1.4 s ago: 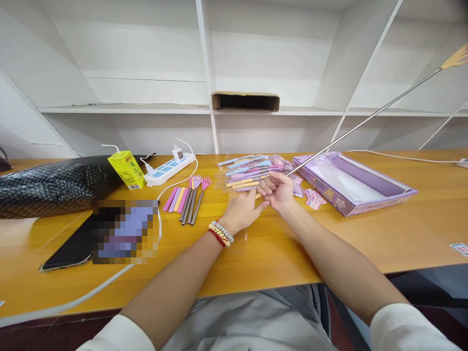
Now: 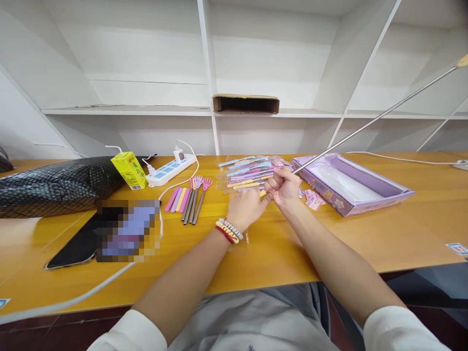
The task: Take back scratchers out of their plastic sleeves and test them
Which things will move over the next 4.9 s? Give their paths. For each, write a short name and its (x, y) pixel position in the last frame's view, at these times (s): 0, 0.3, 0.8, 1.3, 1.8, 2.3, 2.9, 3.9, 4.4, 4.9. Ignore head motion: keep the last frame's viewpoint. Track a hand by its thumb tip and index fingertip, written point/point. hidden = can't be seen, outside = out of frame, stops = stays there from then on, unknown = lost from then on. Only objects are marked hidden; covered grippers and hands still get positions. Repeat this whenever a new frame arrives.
telescopic back scratcher with yellow claw: (366, 125) (346, 117) (356, 126) (365, 131) (361, 129) (359, 132) (345, 122) (347, 148) (348, 149) (329, 117)
yellow handle grip: (262, 194) (257, 193) (262, 198) (268, 191) (267, 195) (266, 198) (258, 195) (256, 201) (228, 194) hidden
left hand: (272, 196)/(259, 199) (270, 203)/(257, 196) (269, 200)/(258, 197) (273, 193)/(261, 195) (272, 197)/(270, 196) (273, 197)/(263, 194) (273, 202)/(261, 196) (277, 212)/(257, 212) (244, 197)/(232, 198) (229, 180)/(234, 181)
right hand: (276, 170)/(287, 181) (280, 172)/(274, 175) (269, 172)/(282, 186) (276, 164)/(293, 178) (274, 170)/(291, 181) (273, 171)/(290, 182) (280, 172)/(281, 179) (297, 163)/(302, 178) (333, 144)/(329, 163) (295, 164)/(285, 181)

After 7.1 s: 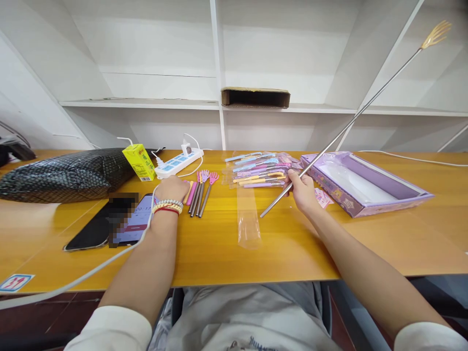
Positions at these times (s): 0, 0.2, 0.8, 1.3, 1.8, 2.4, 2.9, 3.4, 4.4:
telescopic back scratcher with yellow claw: (352, 120) (349, 136) (363, 156) (306, 148) (292, 175) (274, 178) (277, 177) (269, 177) (264, 179)
left hand: (189, 182)/(179, 184) (189, 182)/(180, 184) (264, 200)/(267, 188) (222, 176)/(224, 175) (213, 175)/(206, 185) (186, 171)/(184, 179) (190, 169)/(187, 180) (216, 172)/(208, 184) (239, 182)/(229, 189)
right hand: (289, 171)/(286, 182) (289, 170)/(285, 184) (281, 174)/(281, 188) (339, 161)/(314, 162) (385, 168)/(374, 168) (377, 168)/(381, 171) (389, 171)/(390, 172) (328, 160)/(319, 167) (296, 171)/(294, 171)

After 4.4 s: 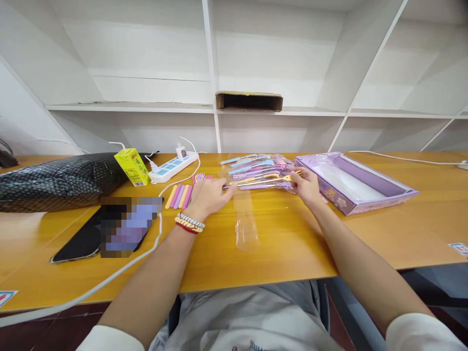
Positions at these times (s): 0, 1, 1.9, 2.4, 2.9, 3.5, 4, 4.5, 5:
telescopic back scratcher with yellow claw: (260, 181) (252, 189) (253, 198) (254, 198) (274, 187) (271, 188) (277, 184) (270, 190) (275, 180)
empty clear plastic sleeve: (245, 218) (245, 218) (245, 218) (245, 218) (245, 218) (246, 218) (254, 232) (270, 248) (246, 253)
small pink label card: hidden hidden hidden hidden hidden hidden (257, 186) (253, 189) (260, 203)
left hand: (235, 185)/(225, 192) (219, 193)/(213, 196) (236, 198)/(228, 201) (239, 200)/(233, 203) (258, 202)/(257, 202) (238, 193)/(234, 187) (253, 202)/(251, 185) (252, 198)/(246, 183) (254, 208)/(254, 196)
right hand: (290, 172)/(288, 172) (292, 177)/(286, 186) (270, 191)/(264, 199) (271, 189)/(269, 196) (266, 195)/(261, 189) (264, 189)/(271, 202) (267, 183)/(272, 196) (259, 203)/(273, 204) (262, 195)/(277, 195)

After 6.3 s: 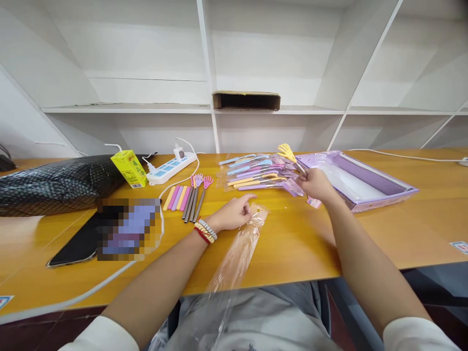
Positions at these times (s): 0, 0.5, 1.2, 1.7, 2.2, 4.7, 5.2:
telescopic back scratcher with yellow claw: (301, 169) (317, 172) (265, 192) (263, 195) (259, 196) hidden (284, 170)
empty clear plastic sleeve: (234, 261) (233, 263) (238, 260) (253, 259) (266, 216) (339, 172) (335, 171)
left hand: (252, 216)/(258, 198) (252, 215)/(258, 201) (253, 208)/(253, 203) (252, 201)/(251, 203) unknown
right hand: (297, 181)/(306, 183) (313, 180)/(318, 183) (263, 199)/(274, 203) (259, 201)/(267, 203) (260, 205)/(268, 208) (354, 172)/(367, 171) (281, 167)/(279, 176)

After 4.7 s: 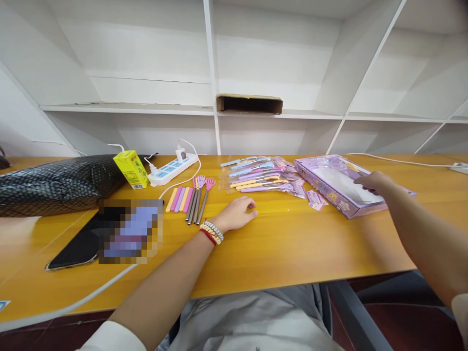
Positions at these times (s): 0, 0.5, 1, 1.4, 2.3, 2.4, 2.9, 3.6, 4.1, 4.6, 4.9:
telescopic back scratcher with yellow claw: hidden (289, 172) (273, 191) (245, 186) (212, 186) (212, 185) (208, 197) stops
left hand: (257, 213)/(256, 209) (257, 212)/(256, 210) (265, 208)/(263, 211) (241, 196)/(236, 199) (212, 196)/(205, 193) (211, 196)/(204, 191) (230, 194)/(226, 188) (242, 202)/(243, 196) (242, 203)/(243, 194) (240, 202)/(242, 194) (238, 201)/(242, 192)
right hand: (354, 175)/(367, 175) (285, 170)/(283, 179) (267, 194)/(263, 200) (263, 195)/(261, 198) (262, 201)/(261, 206) (261, 201)/(261, 206) (270, 197)/(268, 195) (274, 196)/(271, 188) (274, 197)/(272, 187) stops

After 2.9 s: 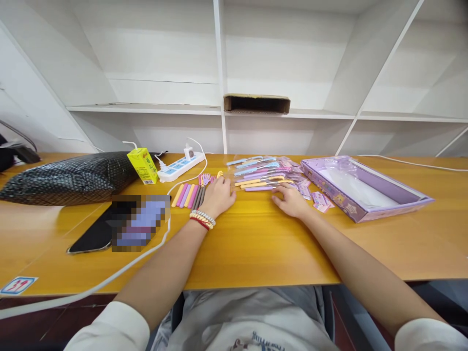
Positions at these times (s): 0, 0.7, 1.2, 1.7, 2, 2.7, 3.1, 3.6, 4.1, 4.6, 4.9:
yellow back scratcher in plastic sleeve: (263, 183) (263, 183) (263, 183) (263, 183) (264, 184) (273, 190) (278, 191) (272, 200) (268, 190) (267, 194) (263, 200)
left hand: (234, 191)/(231, 186) (246, 201)/(247, 194) (246, 201)/(247, 193) (244, 200)/(246, 192) (242, 199)/(246, 190) (259, 204)/(263, 202) (259, 199)/(260, 198) (255, 208)/(256, 204) (247, 201)/(252, 194) (260, 206)/(258, 206) (264, 213)/(266, 206)
right hand: (274, 197)/(272, 194) (278, 196)/(276, 188) (278, 197)/(276, 187) (278, 196)/(278, 180) (279, 196)/(278, 184) (279, 196)/(278, 181) (284, 189)/(283, 183) (285, 198)/(286, 198) (278, 200)/(276, 190) (278, 196)/(271, 181) (274, 203)/(265, 186)

